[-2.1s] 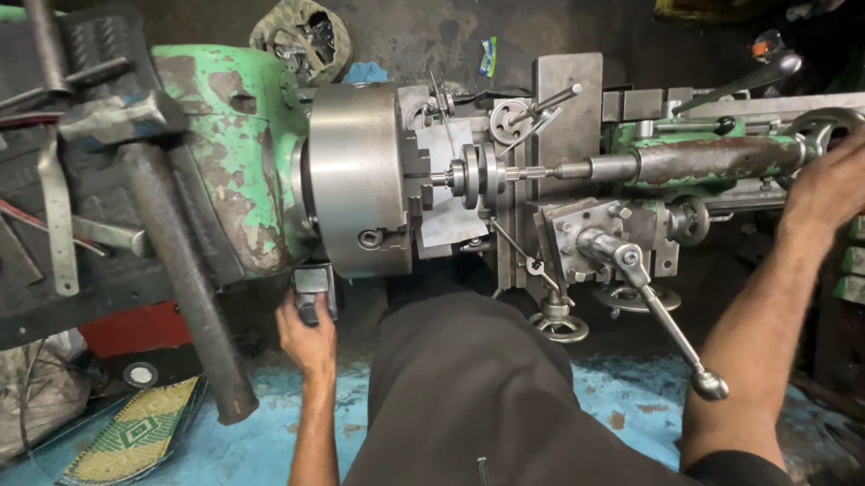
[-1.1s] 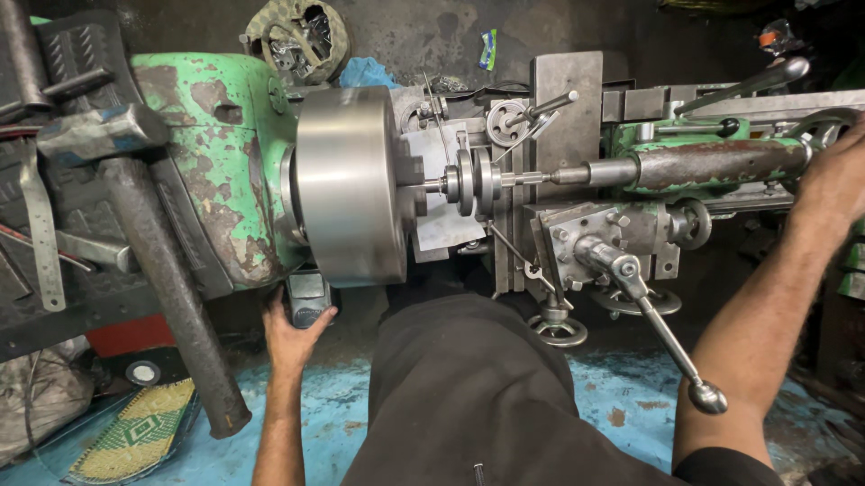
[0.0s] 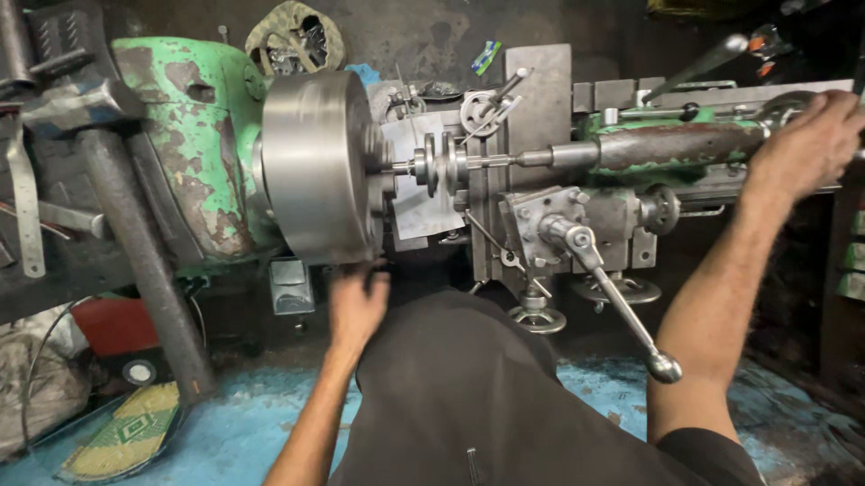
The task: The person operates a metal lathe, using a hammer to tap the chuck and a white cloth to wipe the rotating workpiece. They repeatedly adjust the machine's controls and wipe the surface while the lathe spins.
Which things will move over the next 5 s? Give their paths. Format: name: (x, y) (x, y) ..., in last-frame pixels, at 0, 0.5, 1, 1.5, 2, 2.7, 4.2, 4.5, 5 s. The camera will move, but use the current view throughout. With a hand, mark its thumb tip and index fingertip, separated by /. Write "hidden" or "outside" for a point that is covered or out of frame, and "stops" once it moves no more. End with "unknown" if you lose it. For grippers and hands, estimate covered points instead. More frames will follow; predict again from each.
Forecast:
white cloth sheet: (422, 189) (423, 187) (439, 186) (441, 182) (439, 183) stops
left hand: (384, 282)/(375, 264) (436, 224)/(453, 225) (443, 226)/(453, 229) (445, 225)/(455, 226) (452, 232)/(456, 232) (452, 231)/(458, 228) (451, 251)/(444, 213) (477, 277)/(478, 266) (306, 108)/(278, 84)

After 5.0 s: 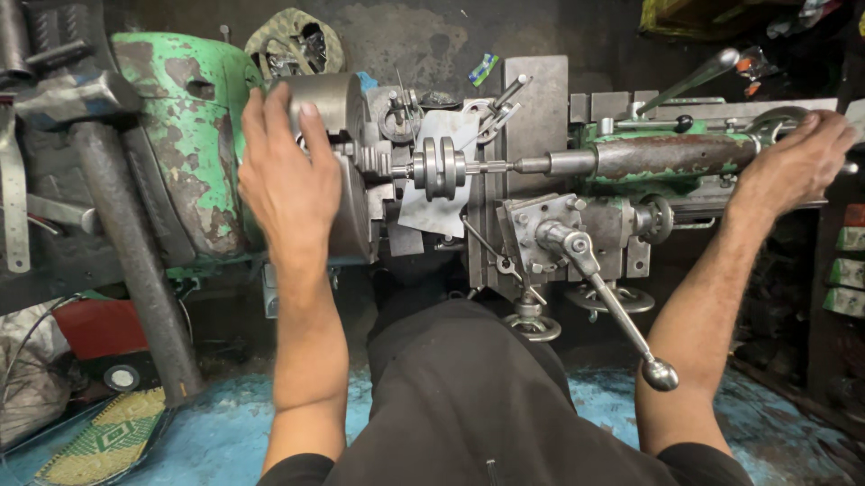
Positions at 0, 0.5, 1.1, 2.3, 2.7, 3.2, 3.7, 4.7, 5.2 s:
sledge hammer with dark handle: (124, 216) (124, 216) (124, 216) (124, 216) (124, 216) (124, 216) (124, 216) (216, 228) (508, 264)
round steel lathe chuck: (322, 167) (315, 166) (316, 168) (315, 168) (315, 169) (317, 170) (322, 168) (293, 229) (302, 199)
tailstock handwheel: (781, 142) (781, 140) (780, 140) (779, 143) (781, 141) (782, 142) (781, 160) stops
left hand: (307, 109)/(279, 84) (283, 217)/(263, 237) (306, 260)/(289, 249) (327, 264)/(307, 262) (303, 254)/(266, 235) (291, 209)/(270, 192) (284, 211)/(287, 197) (303, 381)/(295, 327) (382, 225)/(342, 174)
right hand: (816, 121)/(815, 116) (820, 117)/(817, 114) (820, 116)/(817, 116) (814, 121)/(813, 118) (817, 115)/(813, 117) (813, 117)/(813, 114) (797, 152)/(826, 129) (357, 362)/(344, 289) (484, 264)/(526, 193)

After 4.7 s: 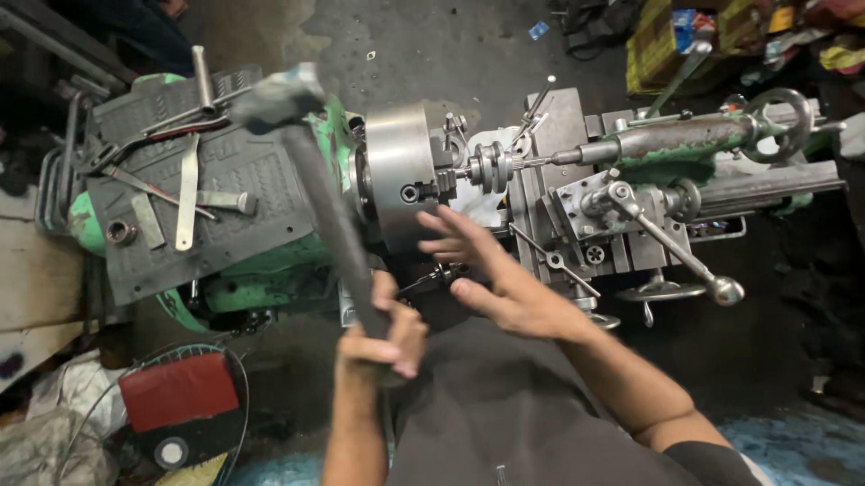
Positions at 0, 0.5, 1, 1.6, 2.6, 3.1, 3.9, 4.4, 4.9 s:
sledge hammer with dark handle: (327, 209) (564, 223) (589, 200) (543, 255) (284, 196) (261, 202) (256, 228) stops
round steel lathe chuck: (403, 175) (402, 164) (401, 158) (401, 162) (398, 179) stops
left hand: (391, 350)/(383, 301) (450, 211)/(420, 165) (436, 179)/(427, 131) (439, 178)/(429, 129) (307, 267)/(269, 250) (281, 269)/(257, 262) (365, 298)/(334, 302) (342, 310)/(326, 308) (380, 315)/(349, 291)
right hand: (455, 284)/(438, 230) (541, 232)/(567, 168) (569, 211)/(610, 140) (516, 229)/(537, 178) (785, 156)/(815, 136) (694, 105)/(713, 106) (804, 108)/(801, 100) (761, 111)/(804, 89) (761, 113)/(796, 88)

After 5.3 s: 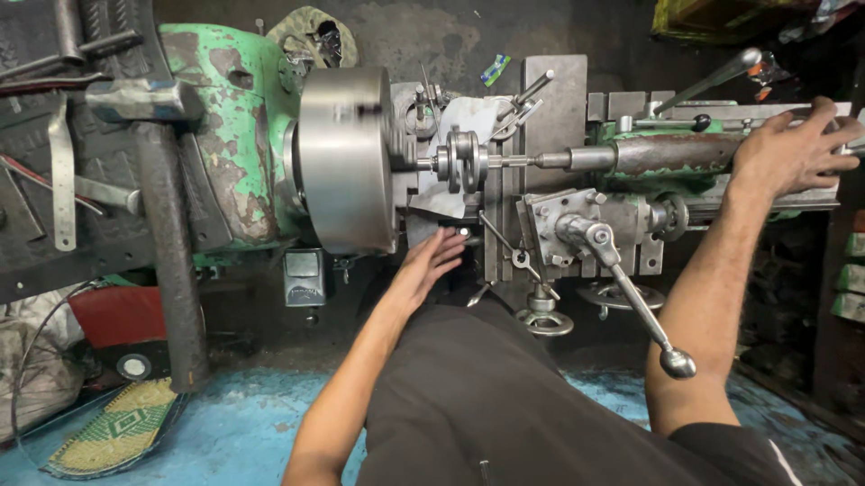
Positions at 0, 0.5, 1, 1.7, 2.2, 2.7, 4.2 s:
white cloth sheet: (451, 169) (441, 185) (446, 180) (451, 185) (451, 185) (451, 185) (437, 180)
left hand: (438, 233)/(454, 231) (445, 221)/(440, 217) (450, 213)/(460, 224) (319, 277)/(285, 277) (312, 287)/(274, 277) (337, 292)/(283, 275) (427, 226)/(448, 238)
right hand: (788, 117)/(830, 90) (790, 121)/(808, 102) (784, 121)/(801, 110) (787, 129)/(793, 125) (794, 133)/(795, 120) (795, 135)/(796, 116) (784, 119)/(790, 106)

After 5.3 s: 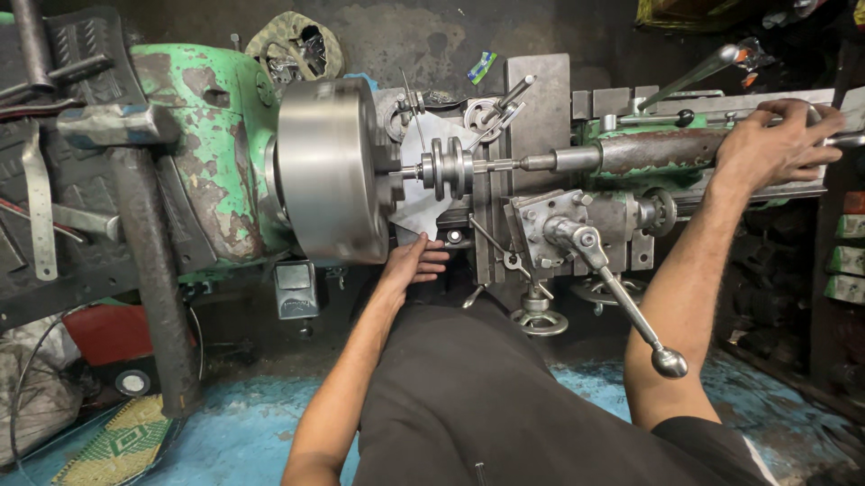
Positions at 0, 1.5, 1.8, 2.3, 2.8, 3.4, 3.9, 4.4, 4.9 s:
tailstock handwheel: (787, 138) (788, 137) (788, 137) (787, 137) (788, 137) (788, 136) (789, 133) (788, 136) (783, 156)
left hand: (422, 234)/(441, 245) (422, 232)/(440, 243) (422, 233)/(440, 244) (432, 242)/(438, 251) (437, 242)/(428, 240) (304, 108)/(266, 99) (315, 229)/(299, 242) (349, 257)/(332, 260) (157, 326)/(214, 285)
right hand: (772, 115)/(772, 103) (770, 110)/(766, 102) (771, 109)/(765, 103) (771, 108)/(769, 101) (769, 108)/(771, 102) (770, 109)/(771, 99) (770, 105)/(769, 100) (767, 106)/(769, 98) (767, 135)/(828, 99)

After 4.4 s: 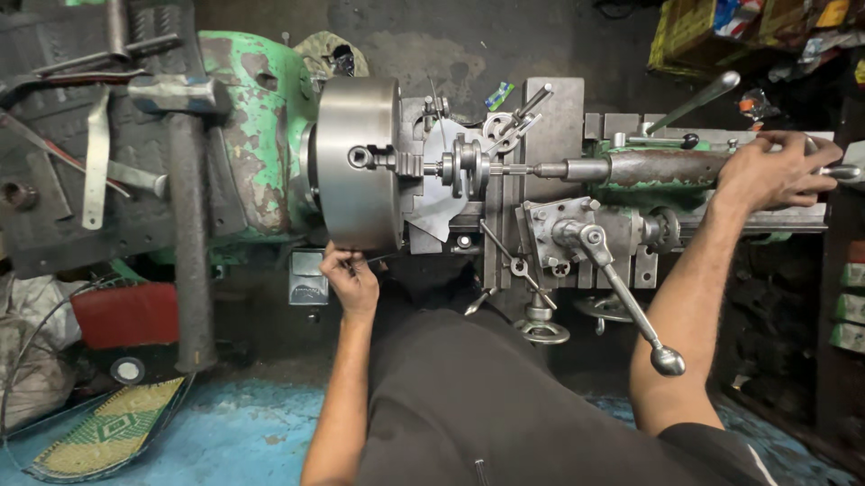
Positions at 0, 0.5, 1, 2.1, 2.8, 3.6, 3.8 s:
sledge hammer with dark handle: (189, 203) (199, 200) (276, 213) (602, 252) (495, 243) (199, 220) (189, 198)
left hand: (361, 253)/(345, 255) (177, 294)/(235, 259) (311, 360)/(323, 302) (371, 178)/(319, 140) (389, 220)/(355, 192) (240, 279)/(182, 230) (219, 272)/(163, 229)
right hand: (769, 142)/(771, 134) (769, 166)/(825, 136) (539, 326)/(532, 281) (626, 205)/(686, 169) (480, 208)/(522, 159) outside/(850, 189) (825, 165)/(822, 158)

